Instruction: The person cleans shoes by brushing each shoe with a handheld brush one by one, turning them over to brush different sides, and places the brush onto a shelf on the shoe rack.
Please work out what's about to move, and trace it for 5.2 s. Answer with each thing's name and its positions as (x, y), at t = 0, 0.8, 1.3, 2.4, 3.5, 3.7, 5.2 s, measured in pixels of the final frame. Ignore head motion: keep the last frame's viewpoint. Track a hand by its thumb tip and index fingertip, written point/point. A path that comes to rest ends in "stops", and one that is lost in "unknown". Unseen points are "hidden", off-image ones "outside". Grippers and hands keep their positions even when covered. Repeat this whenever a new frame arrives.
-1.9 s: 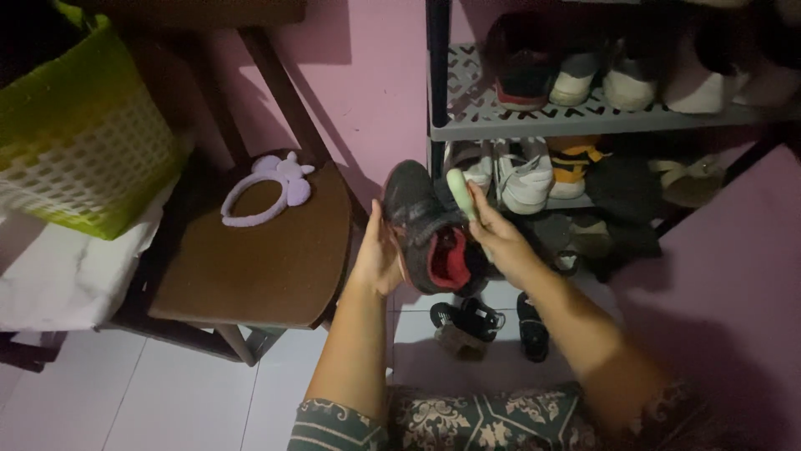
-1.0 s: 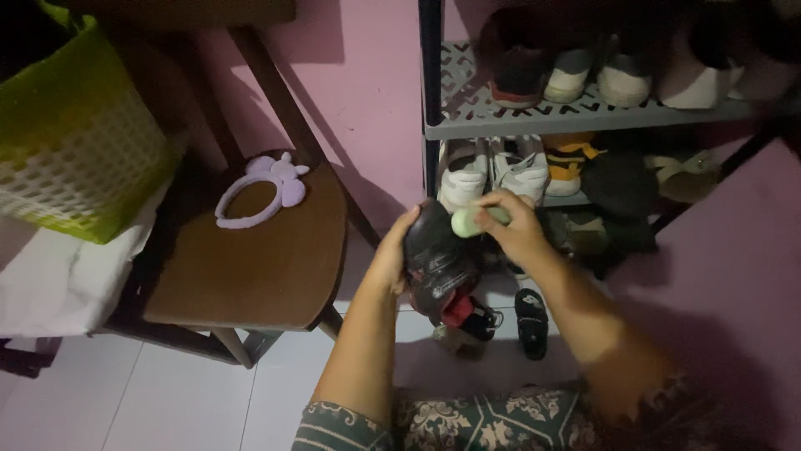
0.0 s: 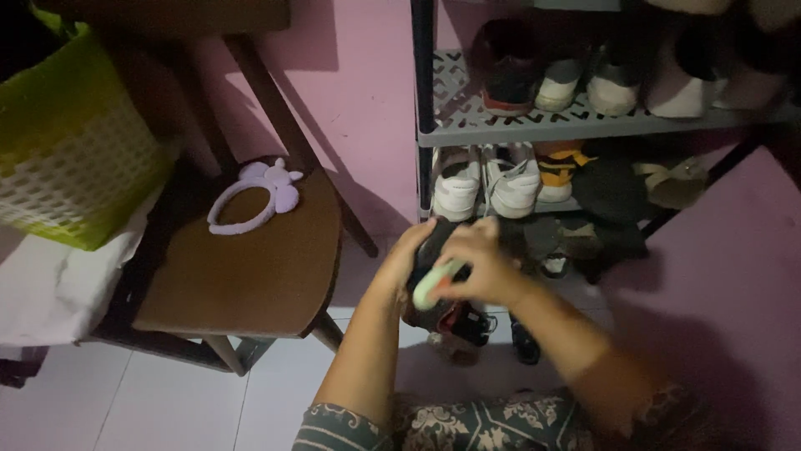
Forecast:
black sneaker with red lining: (436, 269) (440, 276) (445, 278) (453, 273) (465, 279) (462, 281) (463, 297)
light green shoe brush: (437, 283) (460, 251) (467, 245) (482, 239) (495, 233) (488, 244) (495, 249)
left hand: (433, 215)/(449, 223) (420, 218)/(442, 228) (427, 215)/(449, 225) (428, 231)/(447, 222) (440, 227)/(455, 231) (442, 223)/(460, 228) (461, 230)/(477, 250)
right hand: (443, 289)/(451, 262) (455, 266)/(468, 242) (466, 238)/(478, 235) (486, 222)/(475, 223) (507, 213)/(504, 223) (506, 217)/(503, 228) (499, 227)/(504, 233)

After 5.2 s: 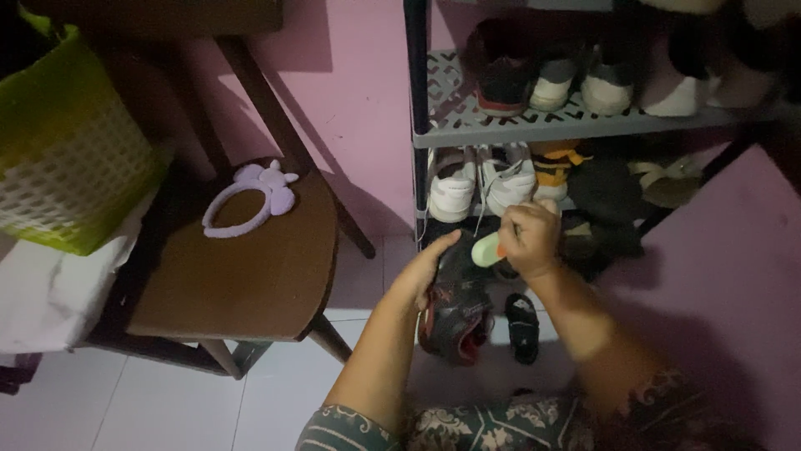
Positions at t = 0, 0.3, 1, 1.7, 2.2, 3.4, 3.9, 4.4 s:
light green shoe brush: (491, 249) (478, 264) (473, 258) (504, 232) (490, 249) (487, 250) (475, 261) (484, 253)
left hand: (457, 231)/(472, 250) (460, 234)/(476, 253) (451, 226)/(472, 246) (459, 231)/(478, 249) (456, 230)/(475, 248) (454, 231)/(471, 241) (463, 232)/(479, 247) (448, 222)/(470, 232)
right hand: (495, 228)/(499, 233) (487, 242)/(493, 245) (484, 236)/(486, 241) (515, 214)/(514, 218) (501, 225)/(501, 233) (502, 229)/(501, 234) (492, 240)/(496, 237) (502, 231)/(498, 238)

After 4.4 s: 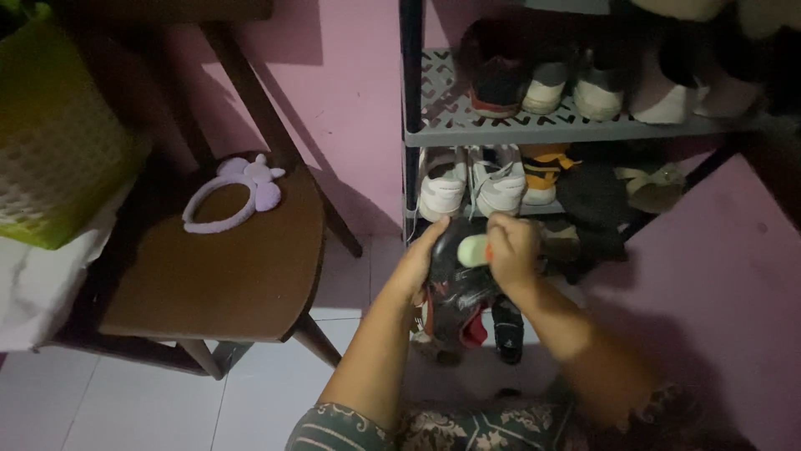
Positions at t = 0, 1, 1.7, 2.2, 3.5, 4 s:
black sneaker with red lining: (458, 283) (457, 265) (456, 271) (459, 272) (449, 266) (452, 275)
light green shoe brush: (477, 251) (486, 230) (484, 225) (486, 227) (478, 241) (477, 237)
left hand: (441, 219)/(463, 229) (422, 222)/(446, 218) (429, 237)/(447, 219) (437, 244)/(450, 227) (418, 235)/(436, 217) (432, 237)/(444, 222)
right hand: (495, 228)/(490, 236) (485, 219)/(472, 228) (494, 215)/(478, 220) (496, 209)/(481, 214) (485, 223)/(471, 229) (488, 222)/(477, 232)

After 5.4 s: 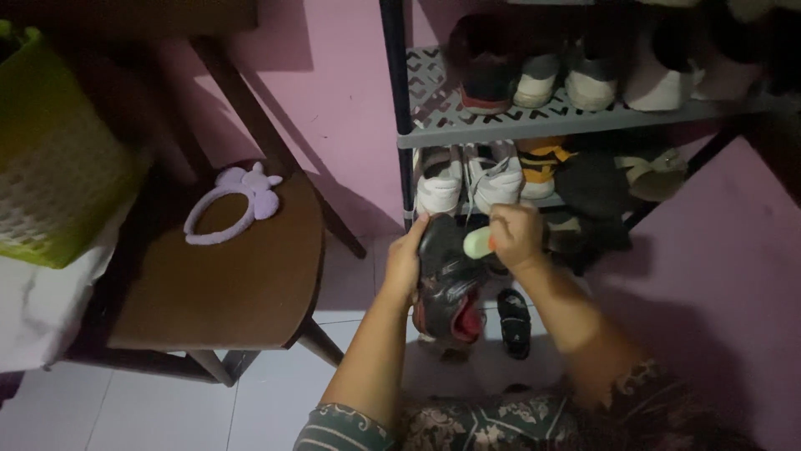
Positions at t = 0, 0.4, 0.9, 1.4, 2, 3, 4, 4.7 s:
black sneaker with red lining: (447, 281) (442, 281) (440, 293) (445, 290) (444, 282) (441, 247) (407, 245) (419, 225)
light green shoe brush: (481, 242) (479, 246) (445, 281) (452, 271) (464, 249) (480, 224) (409, 264) (472, 250)
left hand: (421, 218)/(441, 229) (427, 221)/(438, 238) (428, 219)/(437, 235) (433, 221)/(443, 237) (419, 220)/(436, 231) (402, 221)/(394, 228) (383, 213)/(423, 215) (394, 203)/(390, 194)
right hand: (493, 218)/(494, 227) (489, 218)/(492, 227) (459, 256)/(469, 255) (458, 251)/(475, 248) (479, 224)/(484, 232) (461, 217)/(464, 203) (421, 282)/(413, 253) (454, 285)/(469, 213)

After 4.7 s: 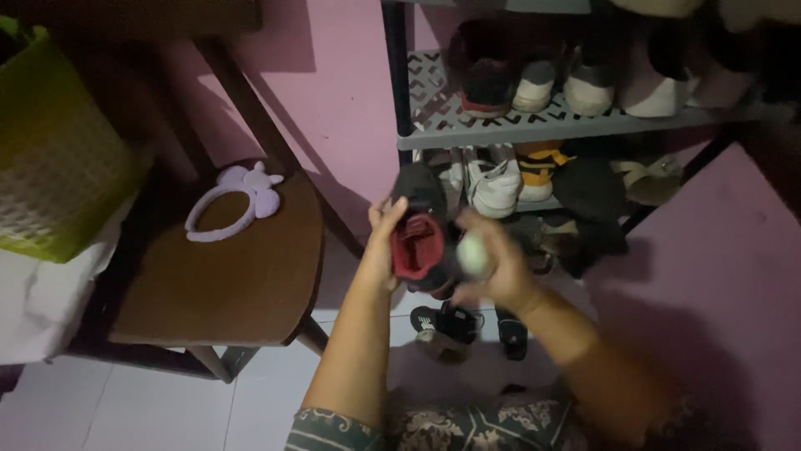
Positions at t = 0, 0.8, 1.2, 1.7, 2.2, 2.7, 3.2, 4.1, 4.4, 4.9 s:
black sneaker with red lining: (421, 231) (451, 122) (436, 72) (492, 123) stops
light green shoe brush: (472, 254) (478, 165) (438, 90) (468, 175) (427, 247) (438, 307) (438, 326) (438, 314) (446, 297) (473, 288)
small black shoe with white logo: (512, 332) (512, 332) (512, 332) (512, 332) (512, 332) (512, 332) (512, 312) (511, 314) (518, 309) (532, 289)
left hand: (396, 208)/(393, 199) (443, 187)/(419, 148) (427, 185)/(415, 149) (466, 231)/(457, 196) (449, 265)/(450, 270) (439, 318)/(434, 323) (443, 341)/(433, 337) (446, 331)/(438, 331) (456, 318)/(450, 319) (493, 293)/(488, 299)
right hand: (454, 288)/(469, 217) (470, 183)/(486, 142) (436, 119)/(453, 75) (463, 176)/(456, 174) (463, 288)/(454, 263) (498, 346)/(501, 321) (493, 365)/(499, 320) (502, 334)/(508, 332) (510, 309)/(511, 304) (508, 305)/(519, 280)

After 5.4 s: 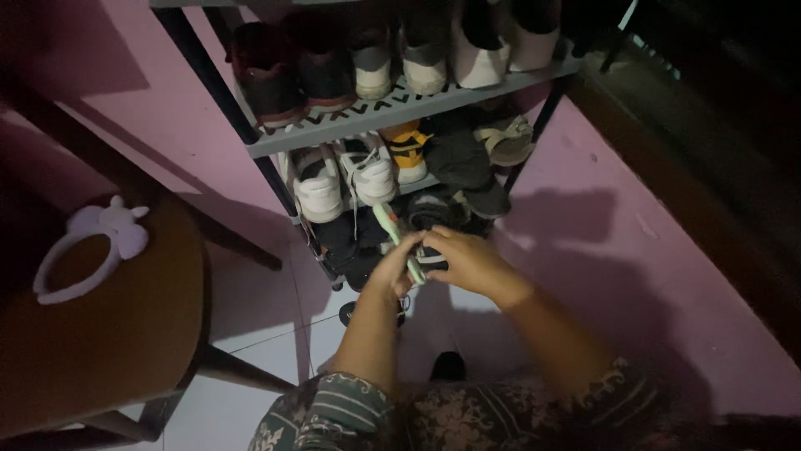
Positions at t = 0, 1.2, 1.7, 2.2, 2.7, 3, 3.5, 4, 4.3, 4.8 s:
light green shoe brush: (396, 236) (434, 198) (426, 204) (418, 168) (427, 158) (449, 143) (422, 178) (450, 176) (466, 147) (415, 197)
small black shoe with white logo: (429, 251) (423, 176) (400, 201) (409, 220) (411, 224) (397, 216) (401, 214) (409, 215) (420, 230) (374, 198)
left hand: (420, 232)/(427, 236) (432, 223)/(421, 194) (388, 209)/(391, 184) (392, 234)/(404, 196) (392, 240)/(407, 198) (381, 236)/(403, 200) (386, 229)/(412, 212) (393, 241)/(409, 200) (402, 249)/(416, 203) (369, 223)/(377, 189)
right hand: (430, 275)/(425, 242) (418, 226)/(430, 201) (429, 203)/(418, 195) (438, 189)/(424, 164) (454, 173)/(446, 150) (461, 166)/(459, 143) (440, 199)/(436, 179) (465, 187)/(461, 168) (468, 170)/(469, 143) (427, 218)/(425, 192)

